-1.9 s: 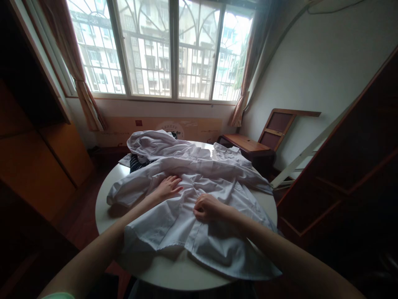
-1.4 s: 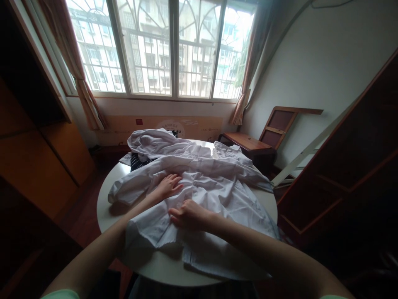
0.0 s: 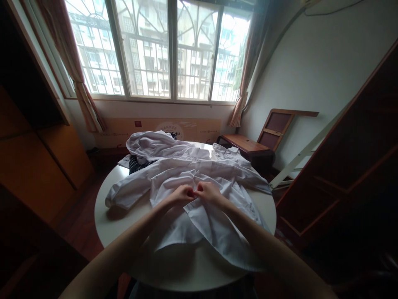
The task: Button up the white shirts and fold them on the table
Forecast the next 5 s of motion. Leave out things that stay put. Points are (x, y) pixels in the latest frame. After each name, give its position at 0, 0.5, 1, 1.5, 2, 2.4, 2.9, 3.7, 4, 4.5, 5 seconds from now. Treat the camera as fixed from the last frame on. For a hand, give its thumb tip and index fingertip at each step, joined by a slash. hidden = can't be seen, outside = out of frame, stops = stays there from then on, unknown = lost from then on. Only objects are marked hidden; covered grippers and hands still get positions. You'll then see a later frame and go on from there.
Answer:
right hand: (193, 193)/(198, 195) (196, 201)/(200, 202) (195, 195)/(197, 197) (195, 194)/(196, 197) (197, 192)/(195, 197) (198, 197)/(194, 197) (197, 199)/(195, 198) (198, 200)/(195, 200) (197, 201)/(195, 201) (196, 200)/(196, 201) (196, 197)/(197, 198)

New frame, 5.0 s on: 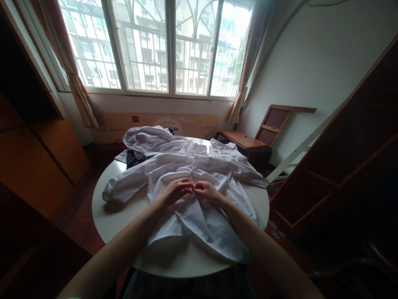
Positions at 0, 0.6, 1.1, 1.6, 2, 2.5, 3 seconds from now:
left hand: (192, 192)/(192, 194) (192, 190)/(191, 192) (192, 188)/(192, 188) (193, 187)/(191, 188) (192, 187)/(191, 188) (190, 187)/(191, 188) (187, 185)/(189, 185)

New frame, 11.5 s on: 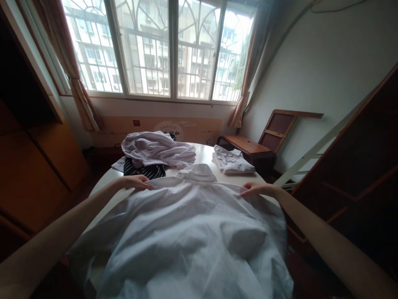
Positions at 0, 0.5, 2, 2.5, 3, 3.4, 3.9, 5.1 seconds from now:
white button-up shirt: (193, 233) (190, 243) (184, 229) (190, 244) (187, 238) (189, 235) (186, 222) (190, 222)
left hand: (153, 190)/(147, 193) (139, 193)/(135, 198) (106, 174)/(98, 175) (90, 185)/(83, 192) (104, 187)/(104, 189) (147, 179)/(144, 180) (139, 170)/(139, 171) (135, 181)/(137, 177)
right hand: (242, 194)/(246, 194) (255, 196)/(259, 200) (257, 178)/(258, 181) (279, 166)/(277, 168) (249, 192)/(249, 193) (228, 188)/(233, 190) (233, 178)/(235, 180) (261, 195)/(256, 190)

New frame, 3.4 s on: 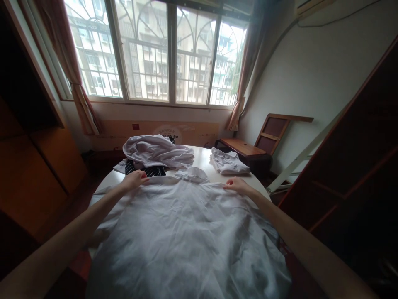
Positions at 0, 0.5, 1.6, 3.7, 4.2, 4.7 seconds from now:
white button-up shirt: (188, 231) (186, 217) (189, 219) stops
left hand: (149, 180)/(146, 181) (141, 170)/(141, 171) (137, 181)/(139, 177) (141, 179)/(139, 179) (140, 179)/(137, 180) (138, 190)/(137, 191)
right hand: (224, 187)/(229, 189) (229, 177)/(231, 179) (255, 193)/(250, 188) (247, 186)/(250, 184) (248, 186)/(250, 186) (249, 198)/(253, 201)

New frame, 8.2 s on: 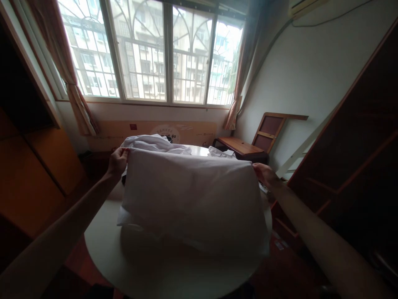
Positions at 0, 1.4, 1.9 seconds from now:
left hand: (128, 150)/(129, 153) (134, 163)/(134, 161) (123, 157)/(123, 158)
right hand: (255, 163)/(255, 166) (242, 173)/(245, 177) (254, 162)/(254, 166)

